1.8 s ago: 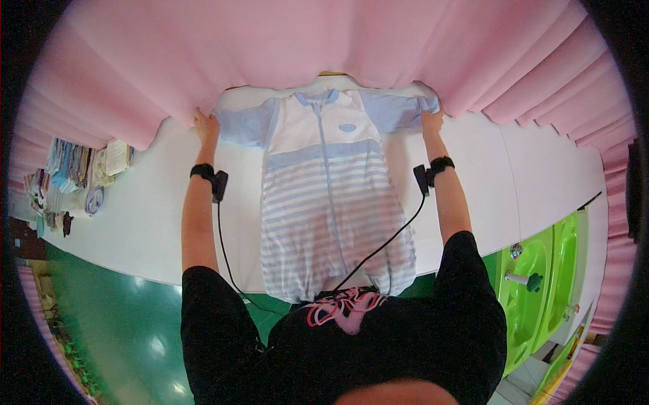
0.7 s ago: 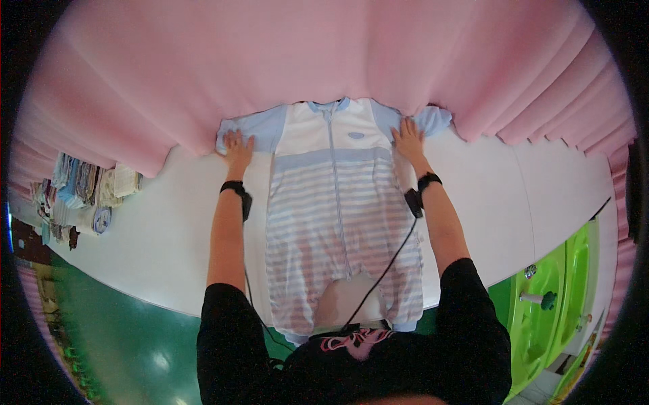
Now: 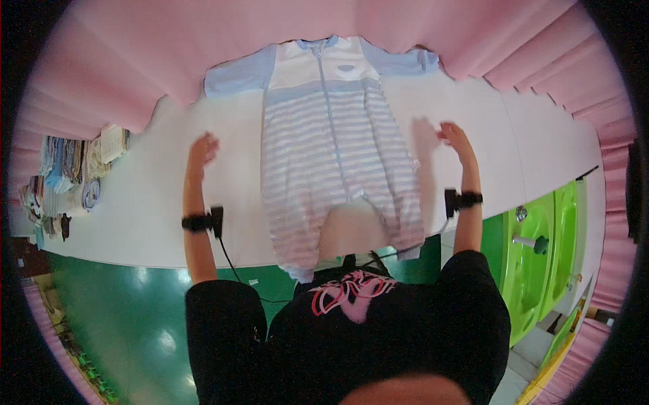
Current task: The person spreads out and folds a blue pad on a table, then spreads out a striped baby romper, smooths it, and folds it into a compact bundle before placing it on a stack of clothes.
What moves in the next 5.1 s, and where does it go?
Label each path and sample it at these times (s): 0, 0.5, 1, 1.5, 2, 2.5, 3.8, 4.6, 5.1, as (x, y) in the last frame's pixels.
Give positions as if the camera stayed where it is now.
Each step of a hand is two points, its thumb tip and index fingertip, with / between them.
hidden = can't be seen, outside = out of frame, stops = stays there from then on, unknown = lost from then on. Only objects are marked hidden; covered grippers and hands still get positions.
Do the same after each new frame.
blue and white striped baby romper: (332, 126) (339, 132) (344, 161) (339, 145) (335, 127) (334, 137) (335, 145) stops
left hand: (210, 133)/(213, 134) (289, 255)/(292, 261) (273, 255)/(260, 243) (267, 163)/(277, 153) (301, 202)/(307, 177) (283, 193)/(275, 179) (273, 207)/(266, 218) (282, 203)/(264, 181) (301, 198)/(296, 175)
right hand: (442, 128)/(440, 126) (409, 230)/(414, 219) (424, 231)/(428, 217) (423, 146)/(413, 140) (371, 199)/(377, 171) (391, 192)/(393, 172) (402, 160)/(408, 154) (405, 181)/(406, 169) (383, 186)/(386, 156)

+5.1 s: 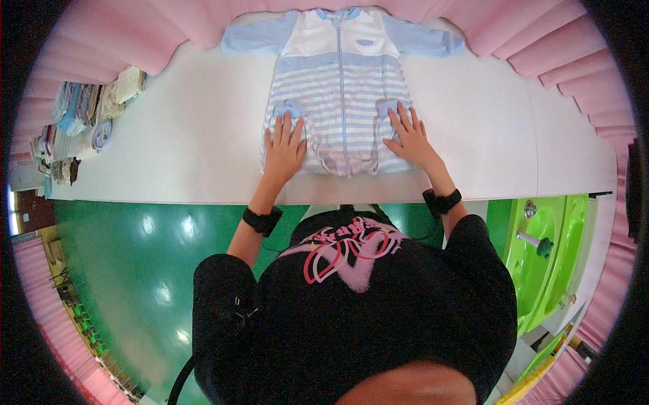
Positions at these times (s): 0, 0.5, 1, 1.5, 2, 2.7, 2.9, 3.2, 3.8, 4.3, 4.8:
blue and white striped baby romper: (342, 97) (338, 116) (331, 114) (338, 113) (340, 112) (341, 110) (338, 110) (341, 112) (335, 122) (321, 100) (348, 111)
left hand: (303, 143)/(300, 120) (272, 152)/(271, 140) (236, 44)/(229, 47) (317, 51)/(315, 33) (328, 58)/(322, 39) (315, 62)/(308, 43) (304, 61)/(301, 44) (277, 81)/(271, 75) (273, 181)/(262, 185) (227, 134)/(212, 128) (321, 199)/(315, 176)
right hand: (389, 142)/(394, 112) (399, 162)/(400, 131) (387, 150)/(386, 126) (395, 148)/(393, 126) (441, 101)/(446, 97) (349, 57)/(358, 32) (337, 80)/(337, 53) (364, 52)/(363, 40) (307, 42)/(290, 40) (365, 21)/(357, 10) (413, 61)/(397, 47)

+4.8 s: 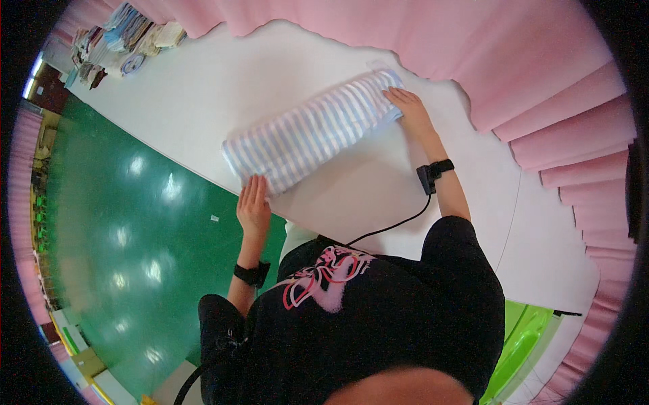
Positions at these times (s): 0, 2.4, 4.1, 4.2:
left hand: (258, 198)/(259, 175) (277, 179)/(274, 172) (344, 103)/(345, 113) (348, 105)/(349, 114)
right hand: (402, 110)/(388, 90) (306, 157)/(283, 152) (368, 87)/(349, 96) (367, 93)/(358, 96)

